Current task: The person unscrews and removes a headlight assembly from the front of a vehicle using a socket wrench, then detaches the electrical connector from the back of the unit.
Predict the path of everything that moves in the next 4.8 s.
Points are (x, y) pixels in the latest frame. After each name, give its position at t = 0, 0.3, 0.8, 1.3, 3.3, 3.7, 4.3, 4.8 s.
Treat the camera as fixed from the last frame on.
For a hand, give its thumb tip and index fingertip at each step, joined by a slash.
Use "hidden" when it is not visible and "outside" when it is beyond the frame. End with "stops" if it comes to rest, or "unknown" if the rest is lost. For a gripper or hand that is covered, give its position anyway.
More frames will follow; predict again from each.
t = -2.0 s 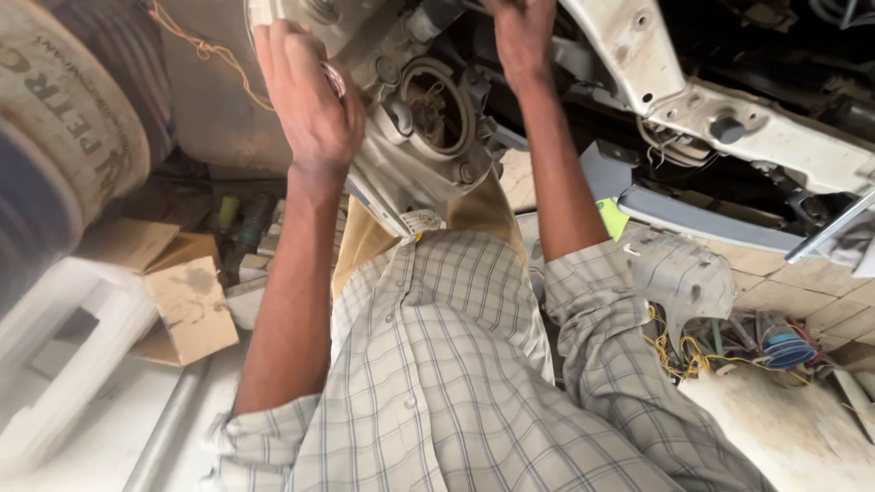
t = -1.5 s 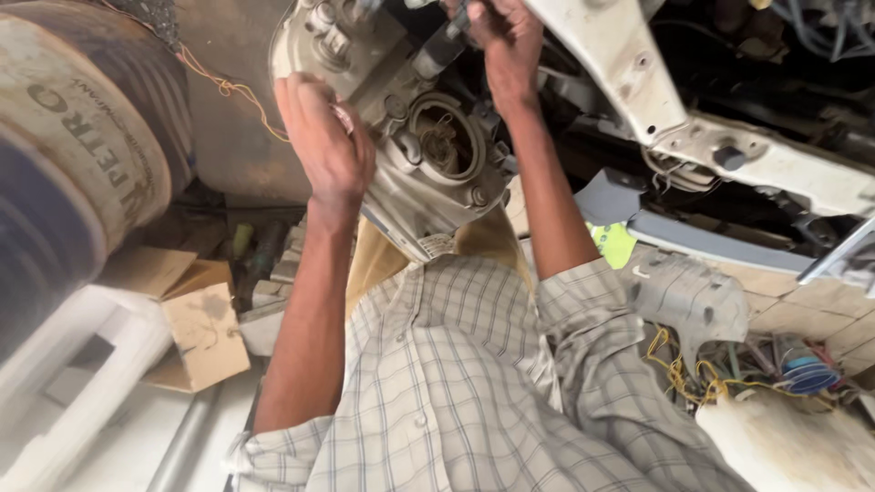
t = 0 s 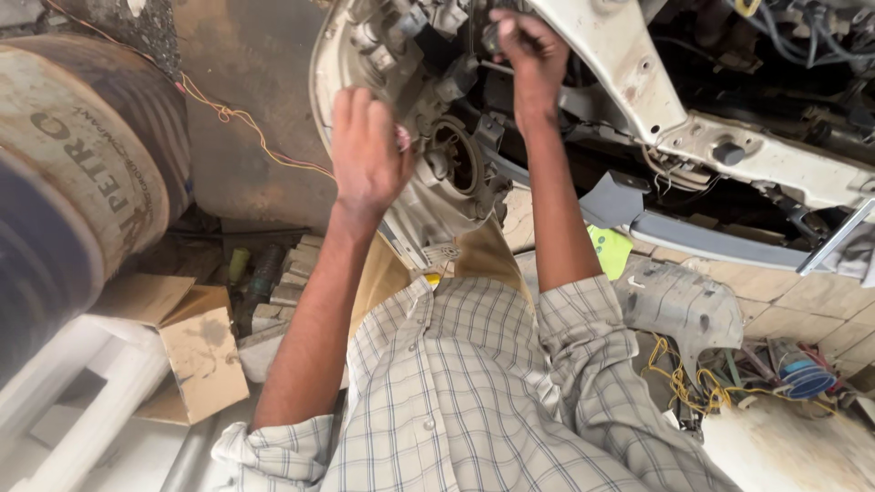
headlight assembly: (403, 130) (398, 127) (424, 127) (446, 119) hidden (431, 164) (462, 117) (453, 123)
black wiring connector: (495, 37) (476, 33) (501, 40) (487, 45) hidden hidden (536, 48) (511, 51)
left hand: (401, 124)/(392, 109) (457, 130)/(452, 117) (510, 113)/(507, 106) (526, 106)/(527, 94) unknown
right hand: (496, 22)/(495, 11) (477, 18)/(471, 7) (485, 27)/(482, 24) (481, 30)/(479, 33) (571, 13)/(562, 37) (561, 37)/(555, 56) (548, 51)/(533, 47) (521, 56)/(520, 50)

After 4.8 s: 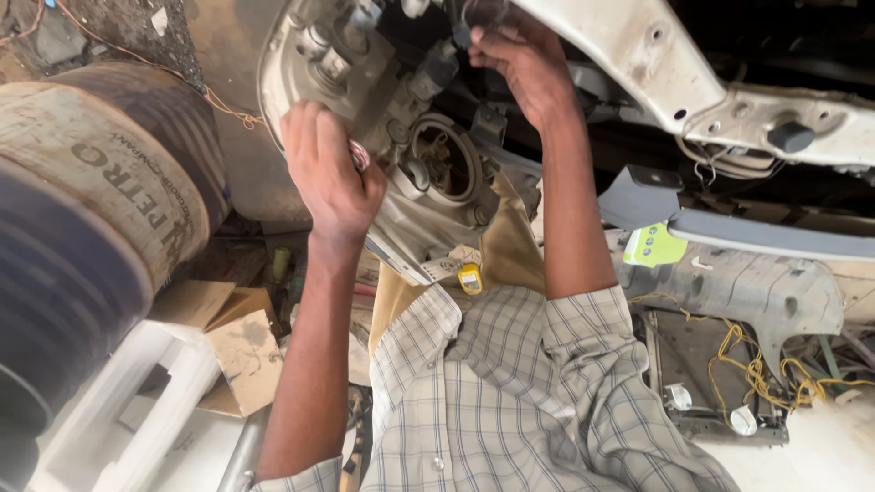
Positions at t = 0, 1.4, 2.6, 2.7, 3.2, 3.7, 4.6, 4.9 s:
headlight assembly: (383, 137) (362, 115) (374, 110) (383, 111) (374, 111) (383, 97) (381, 104) (385, 116)
black wiring connector: (468, 30) (423, 63) (432, 63) (448, 57) (463, 57) (480, 56) (473, 56) (475, 81)
left hand: (355, 149)/(342, 142) (440, 167)/(446, 153) (459, 166)/(464, 144) (423, 166)/(428, 141) (299, 95)/(299, 82) (282, 58)/(280, 44) (311, 54)/(301, 41) (309, 61)/(301, 40)
right hand: (479, 35)/(479, 27) (430, 73)/(432, 53) (444, 63)/(449, 43) (474, 49)/(475, 35) (530, 38)/(531, 33) (491, 52)/(512, 59) (494, 50)/(493, 52) (449, 77)/(447, 70)

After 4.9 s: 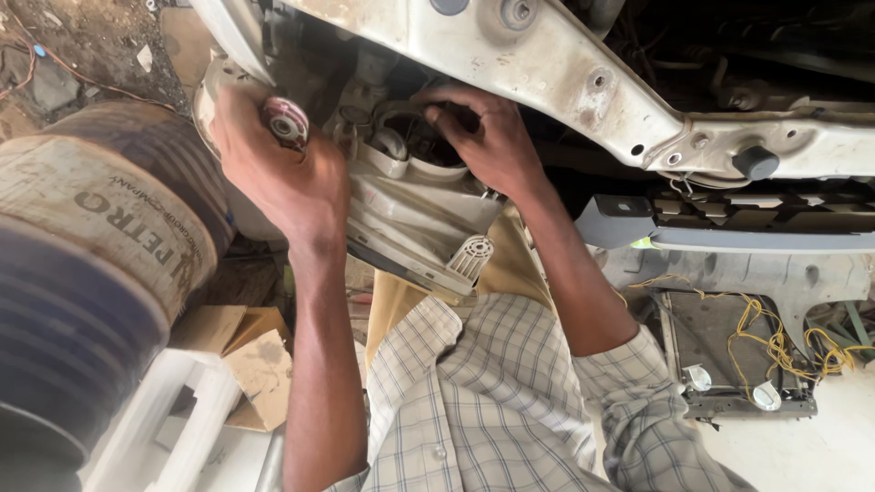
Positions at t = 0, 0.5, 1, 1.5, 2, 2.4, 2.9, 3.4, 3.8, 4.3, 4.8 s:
headlight assembly: (369, 171) (363, 173) (362, 167) (364, 167) (364, 183) (359, 186) (360, 198) (349, 189) (351, 189) (339, 219) (374, 203)
black wiring connector: (458, 118) (458, 115) (433, 124) (432, 129) hidden hidden hidden hidden hidden hidden hidden
left hand: (291, 128)/(280, 115) (282, 94)/(253, 104) (281, 112)/(237, 103) (285, 107)/(241, 107) (281, 112)/(250, 110) (304, 112)/(265, 115) (297, 125)/(255, 101) (271, 247)/(305, 224) (340, 219)/(368, 186) (354, 218)/(382, 192) (342, 232)/(370, 207)
right hand: (431, 117)/(429, 109) (429, 122)/(434, 110) (450, 134)/(437, 111) (451, 136)/(435, 128) (413, 190)/(435, 115) (411, 237)/(429, 117) (411, 219)/(430, 121) (407, 225)/(441, 125) (404, 204)/(433, 124) (393, 216)/(430, 154) (475, 142)/(475, 119)

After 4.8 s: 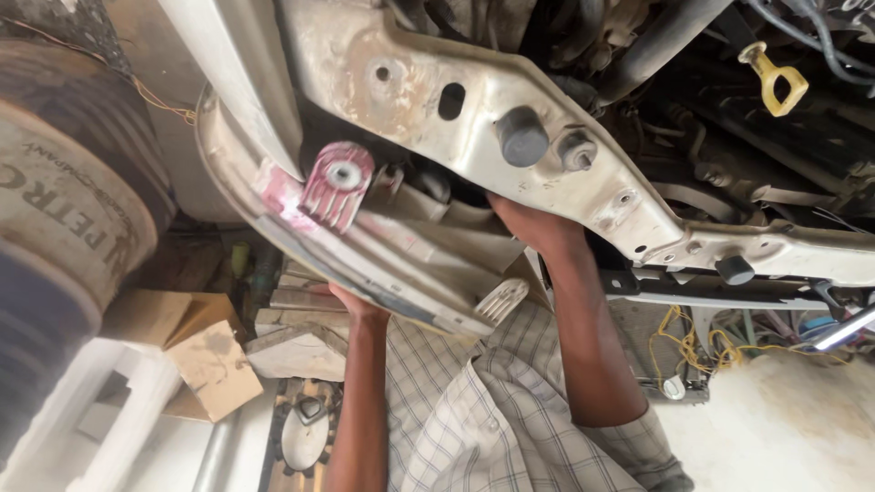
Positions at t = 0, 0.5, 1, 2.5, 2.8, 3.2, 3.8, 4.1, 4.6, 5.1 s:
headlight assembly: (362, 232) (347, 245) (330, 242) (369, 275) (354, 252) (352, 262) (349, 260) (345, 255) (342, 257) (320, 262)
black wiring connector: hidden (451, 209) (440, 196) (445, 184) (442, 199) (447, 195) (449, 200) hidden hidden hidden
left hand: (321, 258)/(350, 227) (326, 252)/(355, 225) (328, 250)/(358, 227) (356, 223)/(260, 199) (307, 224)/(287, 222) (308, 235)/(284, 233) (303, 210)/(277, 234) (293, 214)/(269, 237) (303, 214)/(273, 235) (303, 223)/(246, 229)
right hand: (482, 180)/(483, 154) (454, 209)/(451, 193) (450, 206)/(450, 192) (442, 203)/(447, 193) (440, 205)/(444, 192) (452, 206)/(445, 197) (469, 209)/(453, 190) (438, 281)/(450, 183) (406, 319)/(441, 178) (402, 305)/(432, 190)

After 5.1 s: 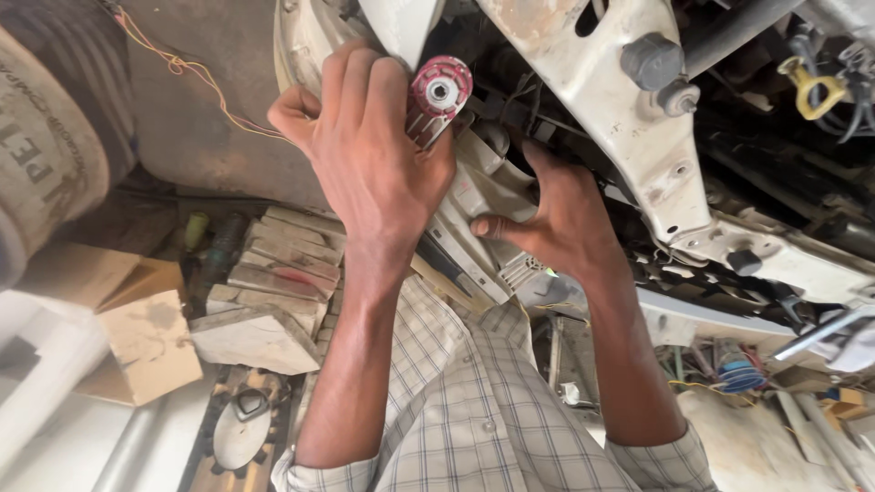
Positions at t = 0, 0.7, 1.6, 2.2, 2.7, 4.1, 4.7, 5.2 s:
headlight assembly: (417, 171) (405, 183) (446, 173) (429, 193) (425, 209) (459, 196) (448, 187) (448, 187)
left hand: (436, 115)/(402, 95) (432, 115)/(395, 102) (440, 138)/(417, 126) (437, 141)/(409, 128) (441, 149)/(402, 116) (458, 120)/(339, 59) (447, 121)/(329, 45) (445, 117)/(325, 43)
right hand: (469, 239)/(514, 139) (462, 239)/(493, 143) (506, 82)/(525, 52) (523, 55)/(552, 32) (531, 45)/(546, 21) (508, 98)/(512, 86) (530, 88)/(541, 59) (541, 61)/(540, 50)

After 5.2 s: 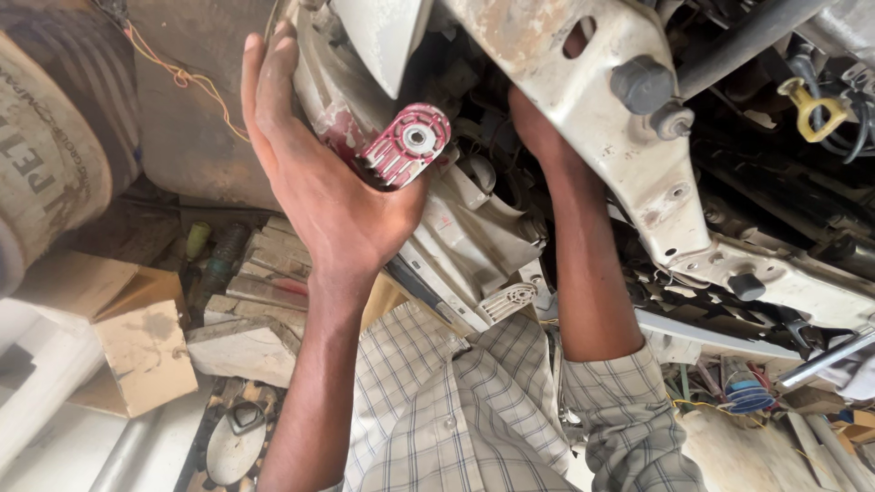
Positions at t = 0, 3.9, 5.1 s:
headlight assembly: (417, 198) (413, 202) (440, 208)
left hand: (417, 126)/(284, 49) (412, 134)/(310, 97) (421, 136)/(335, 126)

